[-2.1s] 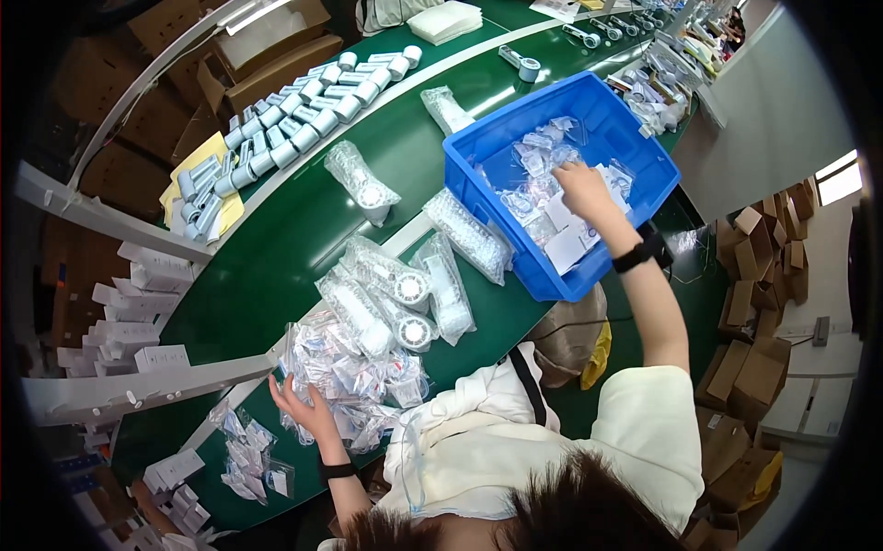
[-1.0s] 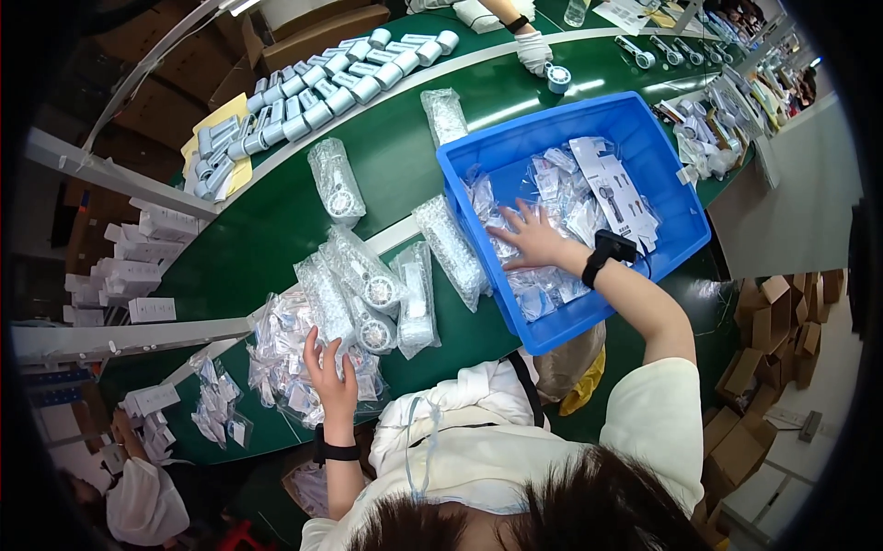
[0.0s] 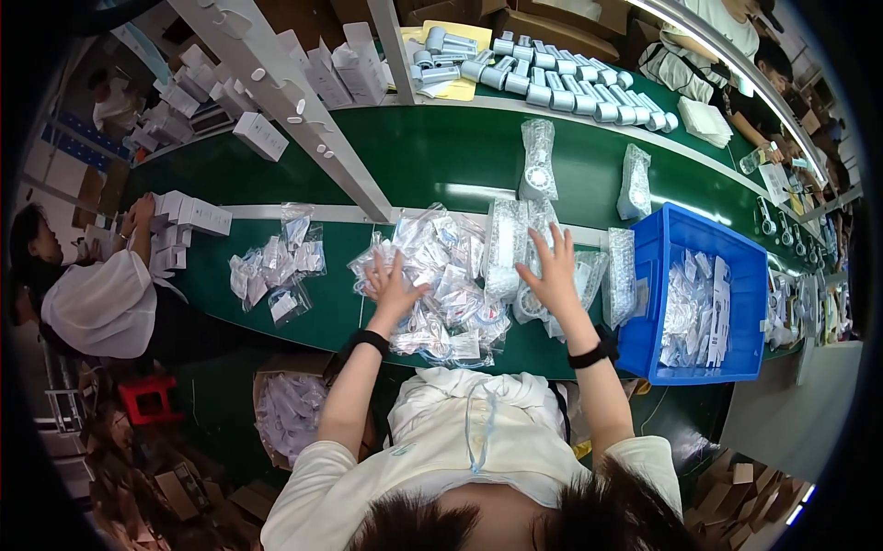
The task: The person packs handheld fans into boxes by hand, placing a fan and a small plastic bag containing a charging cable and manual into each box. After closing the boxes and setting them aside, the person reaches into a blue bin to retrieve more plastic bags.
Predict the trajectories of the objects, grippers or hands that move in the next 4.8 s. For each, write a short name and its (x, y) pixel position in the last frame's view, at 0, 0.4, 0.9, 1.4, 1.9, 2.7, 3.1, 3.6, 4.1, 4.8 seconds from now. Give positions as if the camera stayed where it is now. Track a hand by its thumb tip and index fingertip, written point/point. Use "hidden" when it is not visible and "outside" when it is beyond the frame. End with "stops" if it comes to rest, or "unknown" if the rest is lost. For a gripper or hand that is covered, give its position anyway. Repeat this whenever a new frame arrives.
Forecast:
bubble-wrapped handheld fan: (538, 160) (538, 160) (514, 158) (523, 188) (545, 246) (478, 252) (478, 252) (536, 243) (533, 241) (561, 284)
bubble-wrapped handheld fan: (635, 182) (635, 182) (620, 188) (603, 223) (591, 272) hidden hidden hidden hidden hidden
left hand: (423, 289)/(397, 254) (444, 291)/(435, 257) (525, 193)/(527, 162) (533, 219)/(530, 208) (536, 311)/(544, 268) (452, 338)/(440, 291) (430, 337)/(428, 303) (469, 217)/(454, 184) (464, 262)/(467, 243) (510, 429)/(528, 424)
right hand: (523, 267)/(534, 232) (510, 283)/(511, 256) (602, 194)/(618, 174) (596, 237)/(607, 208) (582, 286)/(607, 241) (753, 499)/outside (634, 432)/(377, 340) (508, 260)/(518, 239) (507, 270)/(513, 254) (515, 452)/(520, 450)

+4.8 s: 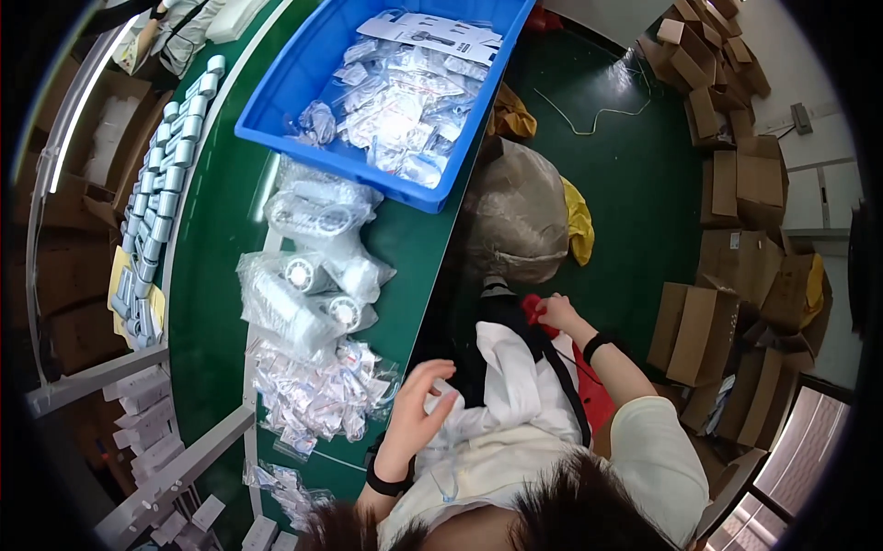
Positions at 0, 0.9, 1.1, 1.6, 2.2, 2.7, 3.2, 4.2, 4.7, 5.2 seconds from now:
grey woven sack: (513, 214) (544, 174) (566, 168) (548, 179) (572, 152) (555, 158) (537, 180) (516, 200) (517, 192) (541, 171)
left hand: (453, 395)/(454, 372) (509, 234)/(503, 228) (554, 201)/(547, 207) (555, 163)/(556, 159) (557, 163)/(559, 161) (540, 174)/(544, 167) (567, 223)/(574, 218) (531, 238)/(538, 231) (532, 195)/(540, 189) (552, 141)/(557, 138)
right hand: (536, 321)/(538, 311) (605, 242)/(610, 238) (609, 238)/(610, 229) (551, 295)/(541, 296) (568, 191)/(566, 181) (549, 197)/(548, 182) (504, 183)/(499, 176) (472, 185)/(467, 179) (509, 195)/(503, 188) (568, 197)/(557, 190)

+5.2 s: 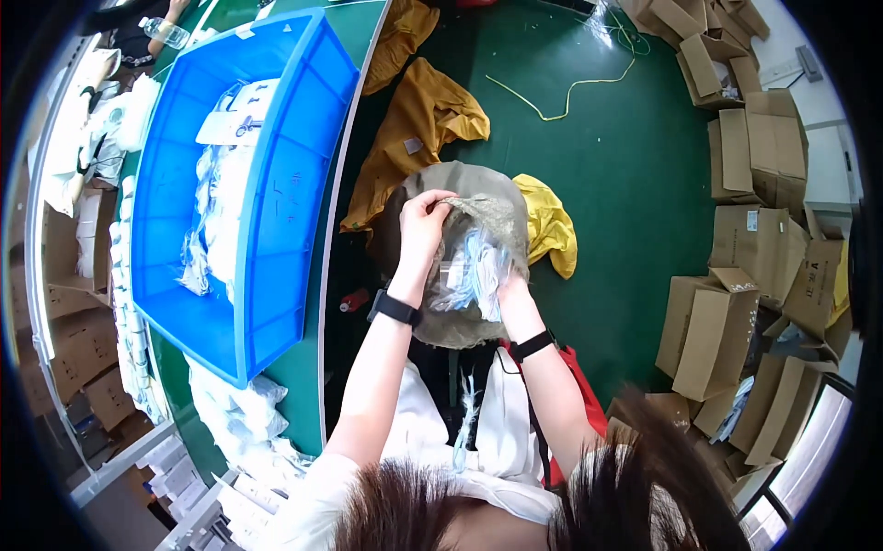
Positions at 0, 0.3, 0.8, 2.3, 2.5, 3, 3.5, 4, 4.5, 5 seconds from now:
bubble-wrapped handheld fan: hidden (233, 391) (233, 391) (226, 397) (202, 423) (183, 498) (218, 493) (211, 500) (216, 504) (216, 497)
grey woven sack: (465, 227) (459, 223) (444, 257) stops
bunch of small plastic accessory bags: (472, 273) (523, 293) (161, 46) hidden hidden hidden hidden hidden hidden hidden
white fan box: hidden hidden (251, 507) (199, 472) (206, 469) (224, 483) (219, 497) (215, 503) (216, 502) (219, 496)
small plastic bag with cable and manual: hidden hidden hidden hidden hidden hidden (221, 425) (197, 437) (216, 495) (229, 469)
left hand: (455, 200)/(462, 193) (481, 182)/(487, 177) (416, 409)/(407, 393) (233, 467)/(209, 475) (236, 460)/(216, 471) (241, 458)/(231, 477) (246, 484)/(234, 496) (233, 488)/(222, 485) (237, 488)/(225, 486) (244, 483)/(240, 479)
right hand: (504, 255)/(492, 245) (549, 320)/(540, 287) (158, 63)/(168, 14) (231, 384)/(208, 357) (188, 394)/(167, 370) (184, 479)/(163, 471) (213, 421)/(204, 414) (195, 434)/(193, 434) (219, 488)/(215, 497) (199, 479)/(194, 482)

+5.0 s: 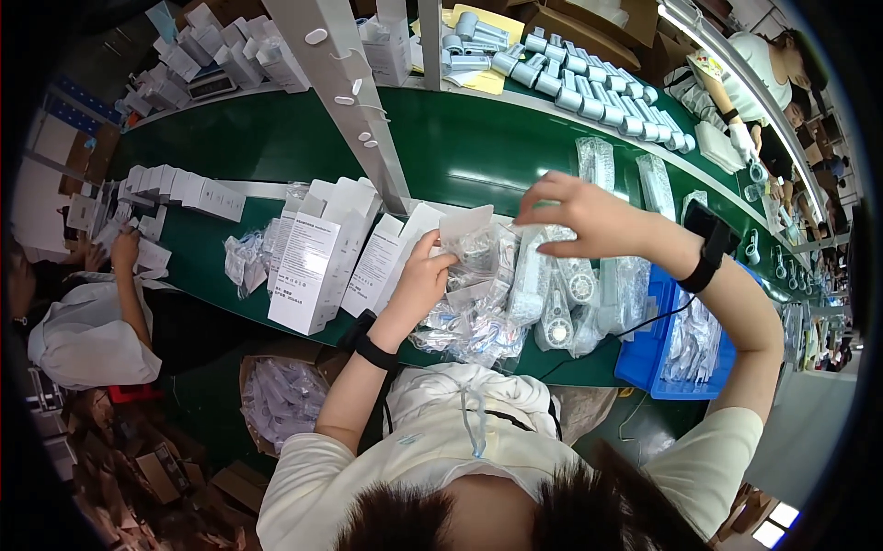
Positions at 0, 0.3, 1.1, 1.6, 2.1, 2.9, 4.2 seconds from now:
bubble-wrapped handheld fan: (473, 253) (478, 242) (511, 103) stops
white fan box: (470, 256) (474, 242) (504, 115) stops
white fan box: (382, 264) (382, 264) (417, 274) (466, 243) (459, 222) (428, 230) (464, 211)
bubble-wrapped handheld fan: (596, 163) (596, 163) (576, 172) (591, 201) (488, 204) (433, 231) (468, 202)
small plastic bag with cable and manual: hidden hidden hidden hidden hidden (508, 251) (463, 206)
left hand: (444, 263)/(454, 260) (437, 251)/(431, 226) (413, 282)/(395, 243) (461, 265)/(435, 218) (478, 259)/(440, 234) (420, 260)/(416, 246) (368, 244)/(337, 206)
right hand: (546, 273)/(516, 234) (479, 276)/(506, 199) (570, 166)/(595, 139) (592, 195)/(602, 169) (490, 212)/(509, 183) (516, 240)/(519, 226) (460, 248)/(477, 174)

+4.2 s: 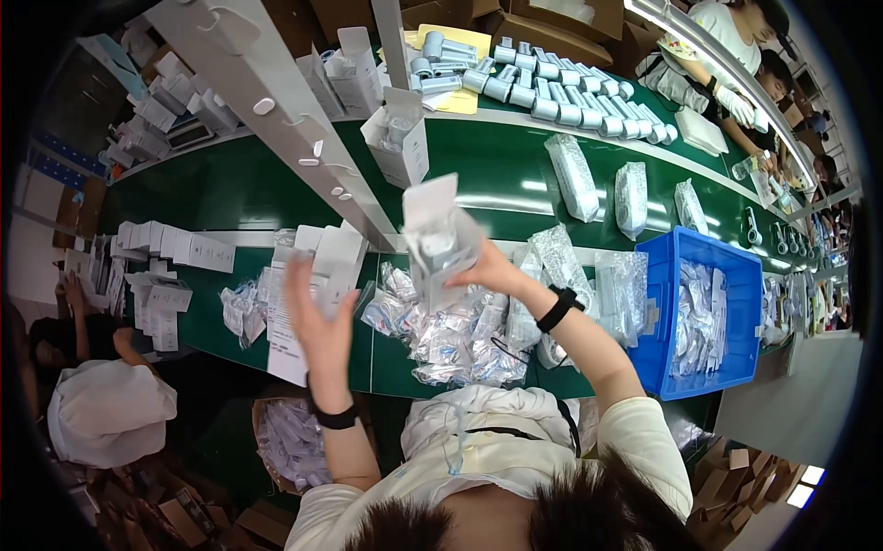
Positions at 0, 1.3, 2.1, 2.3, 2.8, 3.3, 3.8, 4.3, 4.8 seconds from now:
bubble-wrapped handheld fan: (559, 264) (623, 264) (444, 313) (435, 300) (435, 299) (435, 235) (435, 173) (405, 144) (405, 144)
white fan box: (441, 251) (361, 133) stops
white fan box: (306, 320) (475, 306) (442, 306) (436, 294) (434, 296) (416, 289) (436, 178) (407, 155) (407, 155)
white fan box: hidden (321, 312) (321, 312) (321, 312) (321, 312) (321, 312) (329, 301) (342, 322) (442, 276)
bubble-wrapped handheld fan: (441, 248) (460, 144) stops
bubble-wrapped handheld fan: (573, 176) (573, 176) (573, 176) (573, 176) (573, 176) (573, 176) (573, 176) (475, 161) (500, 196)
small plastic bag with cable and manual: hidden hidden (474, 258) (480, 262) (499, 273) (430, 276) (441, 169) hidden hidden
left hand: (352, 295)/(315, 263) (475, 324)/(448, 286) (450, 327)/(416, 304) (443, 318)/(429, 305) (423, 295)/(413, 293) (411, 287)/(403, 285) (327, 289)/(295, 255) (355, 335)/(316, 302) (455, 320)/(416, 281)
right hand: (445, 283)/(451, 205) (615, 250)/(633, 221) (487, 260)/(480, 239) (498, 260)/(489, 236) (515, 270)/(508, 238) (449, 325)/(434, 305) (440, 223)/(463, 153) (473, 169)/(490, 129) (506, 209)/(542, 168)

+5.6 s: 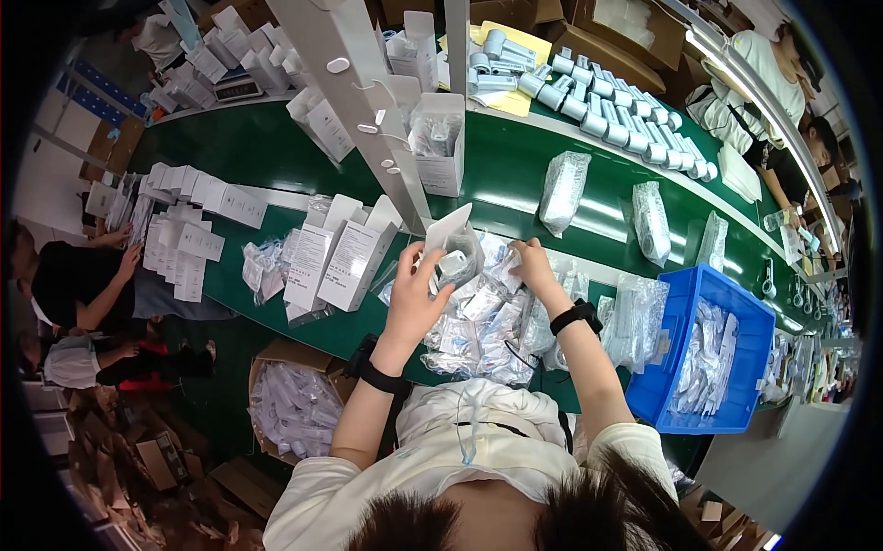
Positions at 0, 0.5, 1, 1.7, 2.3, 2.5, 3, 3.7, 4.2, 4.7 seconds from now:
white fan box: (453, 252) (452, 257) (443, 256) (451, 94) (439, 116) stops
white fan box: (355, 262) (355, 262) (355, 262) (374, 269) (410, 291) (453, 282) (436, 262) (435, 249) (483, 214) (491, 160)
white fan box: (312, 262) (312, 262) (312, 262) (312, 262) (312, 262) (312, 262) (312, 262) (312, 262) (332, 246) (327, 294)
bubble-wrapped handheld fan: (454, 259) (449, 256) (443, 254) (474, 102) (452, 111) (452, 111) (452, 111) hidden hidden hidden
bubble-wrapped handheld fan: (563, 193) (563, 193) (563, 193) (563, 193) (523, 185) (506, 225) (443, 270) (468, 234) (483, 213) (492, 156)
bubble-wrapped handheld fan: (651, 222) (651, 222) (651, 222) (651, 222) (651, 222) (651, 222) (651, 222) (651, 222) (651, 222) (557, 182)
small plastic bag with cable and manual: (505, 266) (453, 258) (451, 253) hidden hidden hidden hidden hidden hidden hidden
small plastic bag with cable and manual: hidden hidden hidden hidden (490, 248) (491, 250) (493, 253) (439, 256) (485, 204) hidden
left hand: (452, 288)/(436, 266) (434, 267)/(429, 262) (427, 270)/(424, 264) (380, 265)/(361, 240) (416, 314)/(394, 270) (460, 309)/(432, 269) (449, 296)/(415, 274) (421, 265)/(413, 262) (331, 232)/(303, 203) (330, 291)/(301, 257)
right hand: (516, 267)/(516, 244) (456, 307)/(446, 288) (462, 305)/(475, 239) (475, 135)/(517, 100) (529, 170)/(535, 161) (533, 202)/(551, 186) (496, 235)/(501, 217) (457, 288)/(448, 276) (472, 240)/(518, 170) (544, 173)/(580, 139)

